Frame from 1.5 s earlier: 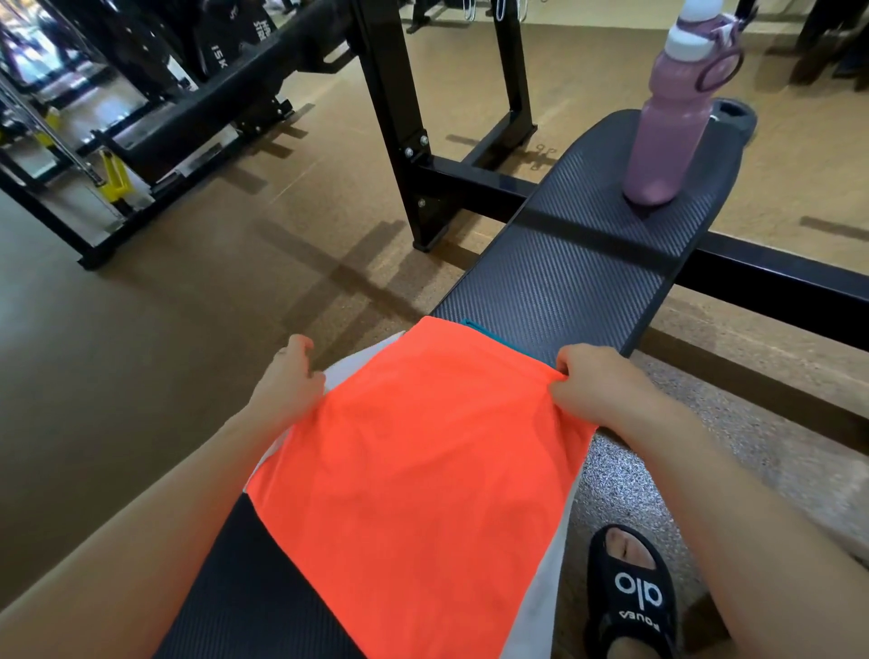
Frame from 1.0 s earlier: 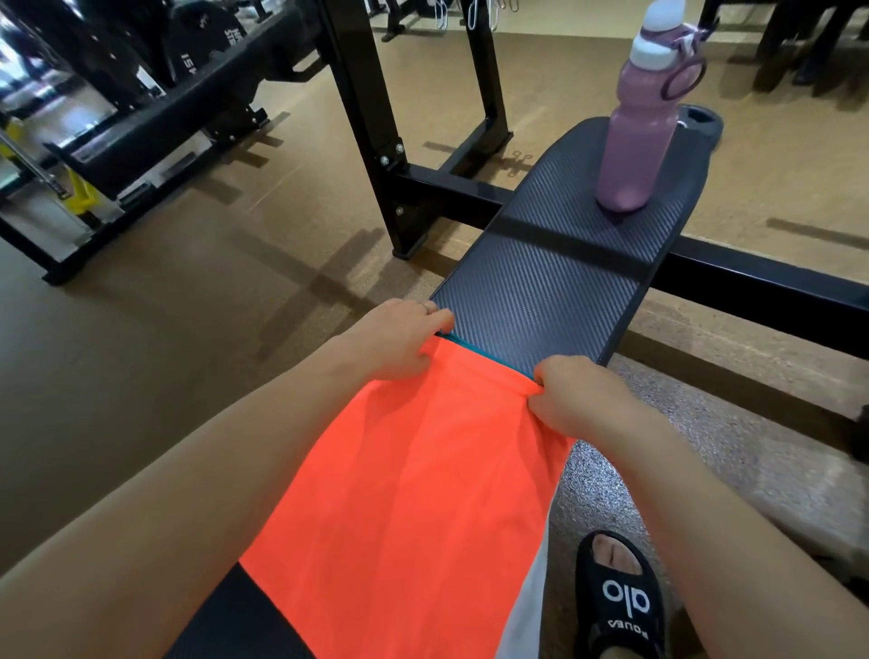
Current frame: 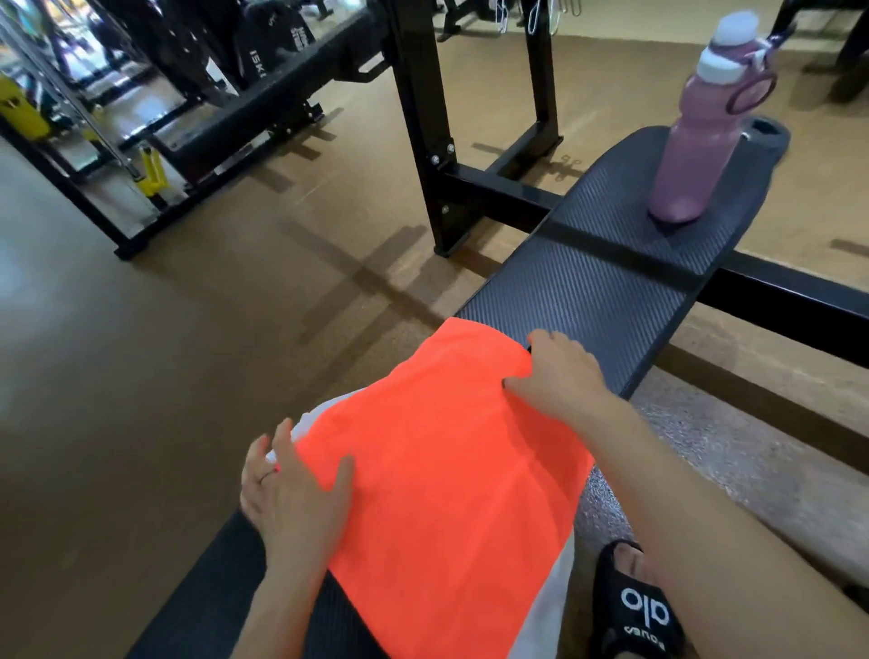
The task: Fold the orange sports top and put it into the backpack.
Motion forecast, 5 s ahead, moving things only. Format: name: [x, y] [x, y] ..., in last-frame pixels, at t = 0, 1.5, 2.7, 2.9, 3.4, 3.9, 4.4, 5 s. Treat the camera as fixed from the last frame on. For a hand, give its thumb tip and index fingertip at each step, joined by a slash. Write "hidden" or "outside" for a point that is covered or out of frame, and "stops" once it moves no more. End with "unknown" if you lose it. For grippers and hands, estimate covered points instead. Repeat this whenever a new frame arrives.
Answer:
orange sports top with grey band: [448, 482] [191, 452] [353, 633] [364, 637] [351, 649] [354, 638] [354, 639] [352, 651]
left hand: [347, 461]/[284, 429] outside/[17, 516] outside outside [189, 653]/[189, 630] [166, 613]/[182, 612] [201, 636]/[198, 655] outside/[228, 647]
right hand: [504, 377]/[532, 353] [393, 366]/[395, 321] [470, 539]/[498, 524] [492, 538]/[504, 530] [423, 552]/[419, 495] [377, 626]/[387, 527] [352, 633]/[363, 532] [339, 643]/[337, 558]

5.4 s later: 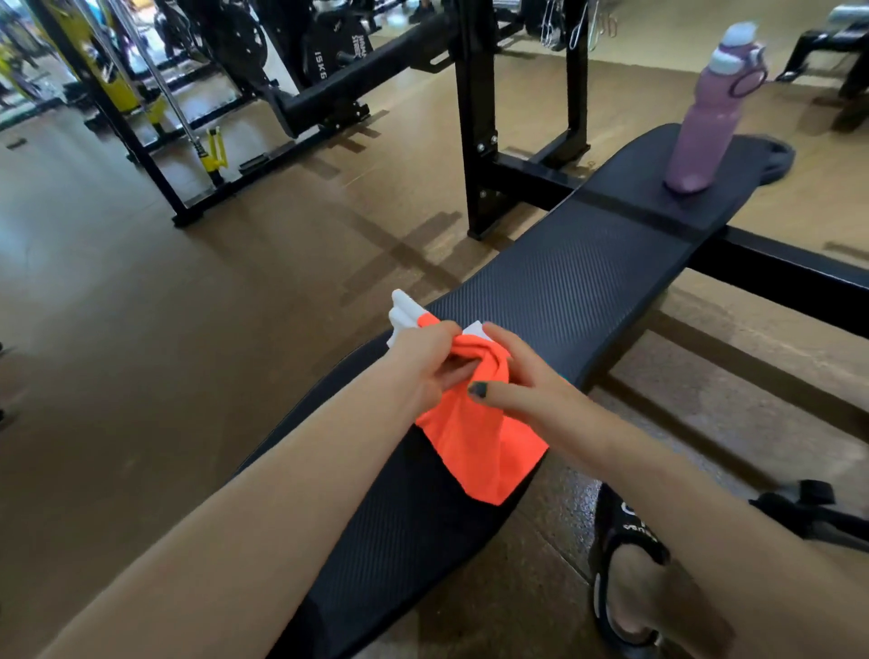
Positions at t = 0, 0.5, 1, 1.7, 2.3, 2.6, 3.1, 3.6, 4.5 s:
orange sports top with grey band: [475, 414] [488, 406] [484, 403] [486, 406] [483, 412] [489, 422] [524, 420] outside outside
left hand: [460, 337]/[463, 341] [461, 396]/[434, 359] [517, 471]/[469, 452] [485, 498]/[475, 468] [461, 400]/[421, 391] [457, 393]/[447, 381] [490, 384]/[482, 349] outside/[845, 609] outside
right hand: [465, 404]/[475, 331] [553, 400]/[547, 365] [529, 396]/[537, 359] [538, 387]/[521, 356] [507, 399]/[535, 363] [512, 423]/[542, 375] [579, 455]/[567, 446] outside outside

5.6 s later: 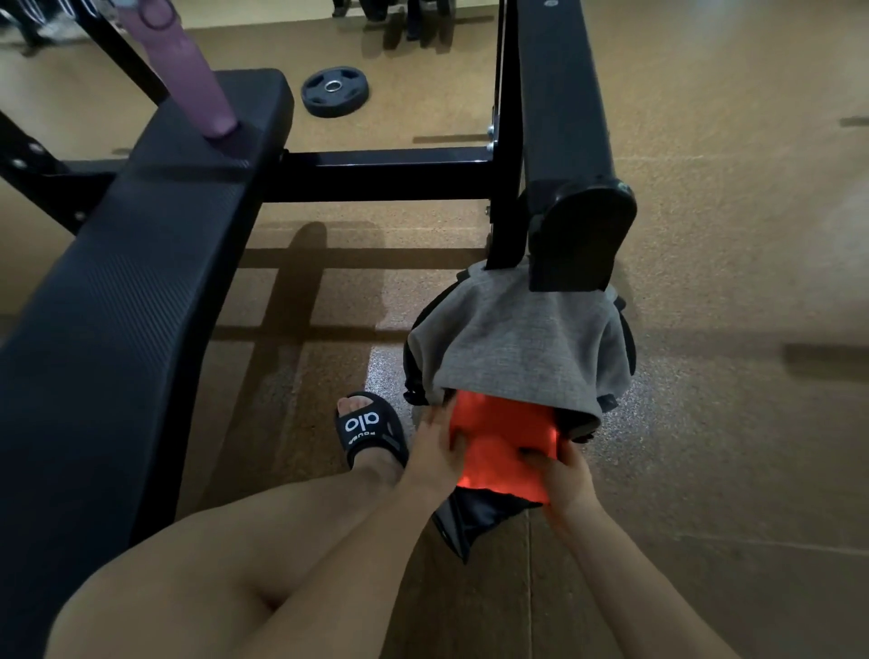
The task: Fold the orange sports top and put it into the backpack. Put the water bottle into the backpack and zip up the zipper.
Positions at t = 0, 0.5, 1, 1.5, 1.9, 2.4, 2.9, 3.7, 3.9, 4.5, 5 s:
orange sports top with grey band: [505, 443] [508, 447] [487, 458] stops
purple water bottle: [179, 65] [179, 65] [179, 65] [179, 65] [179, 65] [179, 65] [168, 68] [86, 321] [90, 381] [584, 526] [794, 419]
left hand: [457, 436]/[452, 391] [458, 487]/[454, 444] [293, 424]/[287, 346] [90, 376]/[46, 300] [207, 256]/[147, 212] [234, 203]/[195, 169] [234, 202]/[195, 169] [160, 396]/[152, 279] [184, 486]/[174, 296] [631, 573]/[604, 422] [809, 482]/[780, 359]
right hand: [517, 454]/[526, 439] [536, 489]/[577, 469] [387, 453]/[384, 432] [201, 335]/[214, 282] [191, 201]/[231, 156] [184, 131]/[242, 88] [184, 145]/[213, 118] [172, 431]/[225, 340] [205, 496]/[258, 373] [562, 621]/[600, 475] [696, 501]/[718, 412]

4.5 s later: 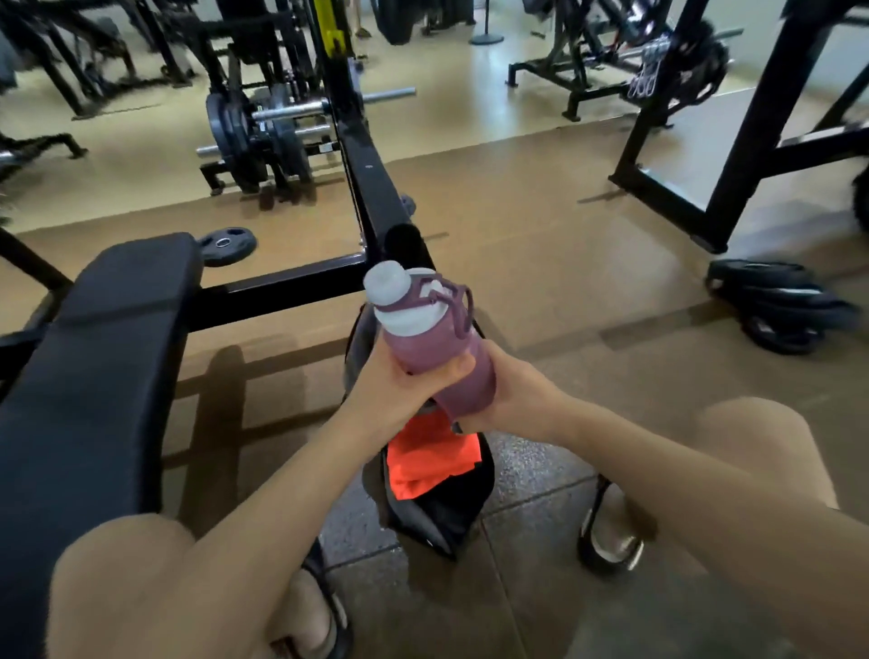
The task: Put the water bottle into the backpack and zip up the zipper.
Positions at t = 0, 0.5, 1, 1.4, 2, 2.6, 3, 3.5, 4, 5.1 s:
purple water bottle: [432, 342] [525, 311] [523, 302] [516, 316] [521, 400] [531, 429] [525, 427] [530, 423] [525, 414] [520, 417]
grey and black backpack: [421, 442] [421, 442] [421, 442] [379, 364] [414, 381] [439, 392] [439, 384] [442, 380] [439, 384] [425, 389]
left hand: [463, 365]/[437, 316] [551, 335]/[522, 289] [535, 329]/[527, 296] [521, 347]/[515, 307] [508, 400]/[523, 375] [517, 425]/[538, 402] [517, 421]/[537, 394] [525, 443]/[545, 388] [512, 432]/[508, 406] [482, 453]/[493, 437]
right hand: [458, 432]/[457, 361] [528, 383]/[523, 336] [548, 400]/[524, 367] [499, 396]/[493, 392] [528, 419]/[522, 412] [546, 449]/[550, 446] [541, 452]/[554, 453] [527, 447]/[550, 450] [543, 453]/[554, 452] [537, 449]/[538, 453]

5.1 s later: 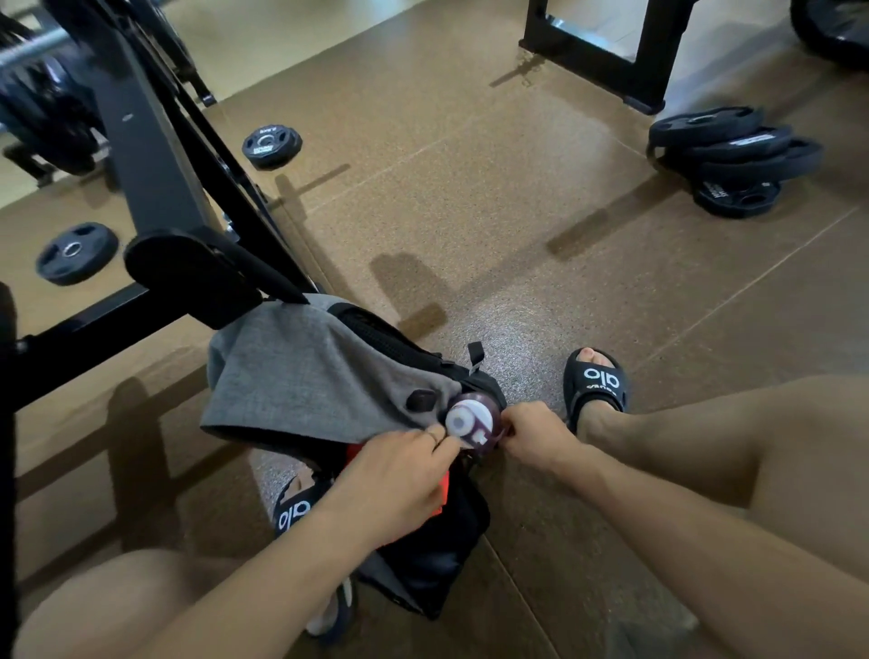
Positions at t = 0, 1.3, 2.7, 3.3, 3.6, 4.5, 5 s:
orange sports top with grey band: [424, 486] [341, 445] [332, 501] [332, 501] hidden hidden hidden
purple water bottle: [472, 420] [429, 404] stops
grey and black backpack: [346, 414] [324, 405] [327, 411] [333, 419] [337, 440] [329, 425] [336, 441]
left hand: [434, 490]/[442, 467] [397, 497]/[403, 434] [373, 549]/[410, 518] [372, 510]/[386, 484] [393, 487]/[392, 456] [388, 438]/[381, 434] [235, 439]/[254, 475]
right hand: [504, 437]/[507, 439] [409, 450]/[411, 446] [435, 456]/[421, 450] [455, 457]/[456, 471] [442, 459]/[455, 467] [398, 449]/[409, 444] [438, 424]/[451, 422]

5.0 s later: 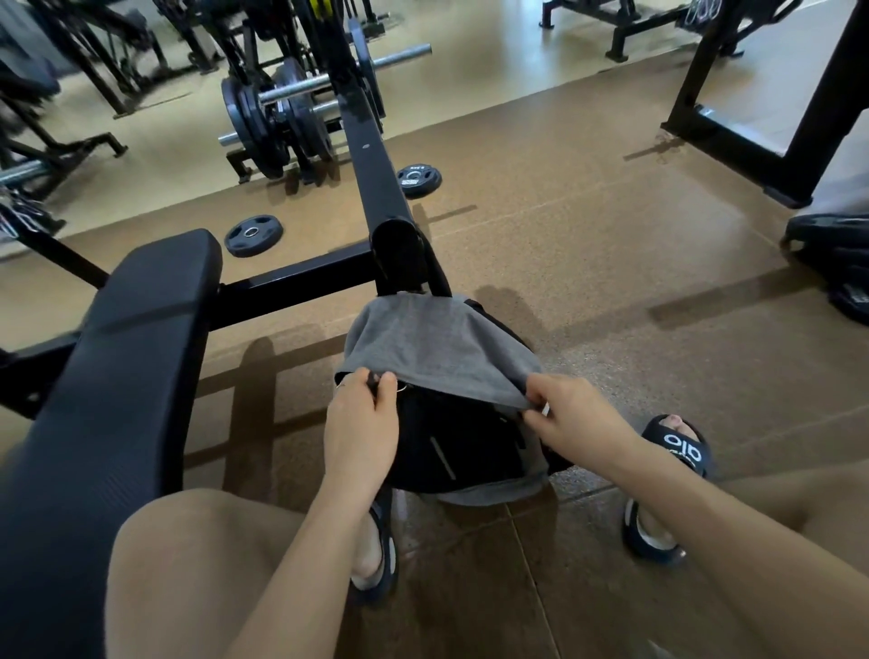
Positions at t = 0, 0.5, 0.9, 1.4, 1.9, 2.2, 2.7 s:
grey and black backpack: [448, 397] [423, 388] [421, 390] [419, 375] [420, 381] [438, 385] [431, 381]
left hand: [383, 371]/[388, 399] [423, 372]/[419, 388] [343, 385]/[351, 390] [331, 395]/[346, 402] [320, 436]/[327, 451] [345, 480]/[348, 487] [351, 475]/[354, 489]
right hand: [526, 412]/[539, 411] [431, 387]/[424, 364] [434, 375]/[438, 373] [405, 410]/[387, 374] [365, 385]/[359, 378] [369, 385]/[366, 379] [370, 389]/[363, 385]

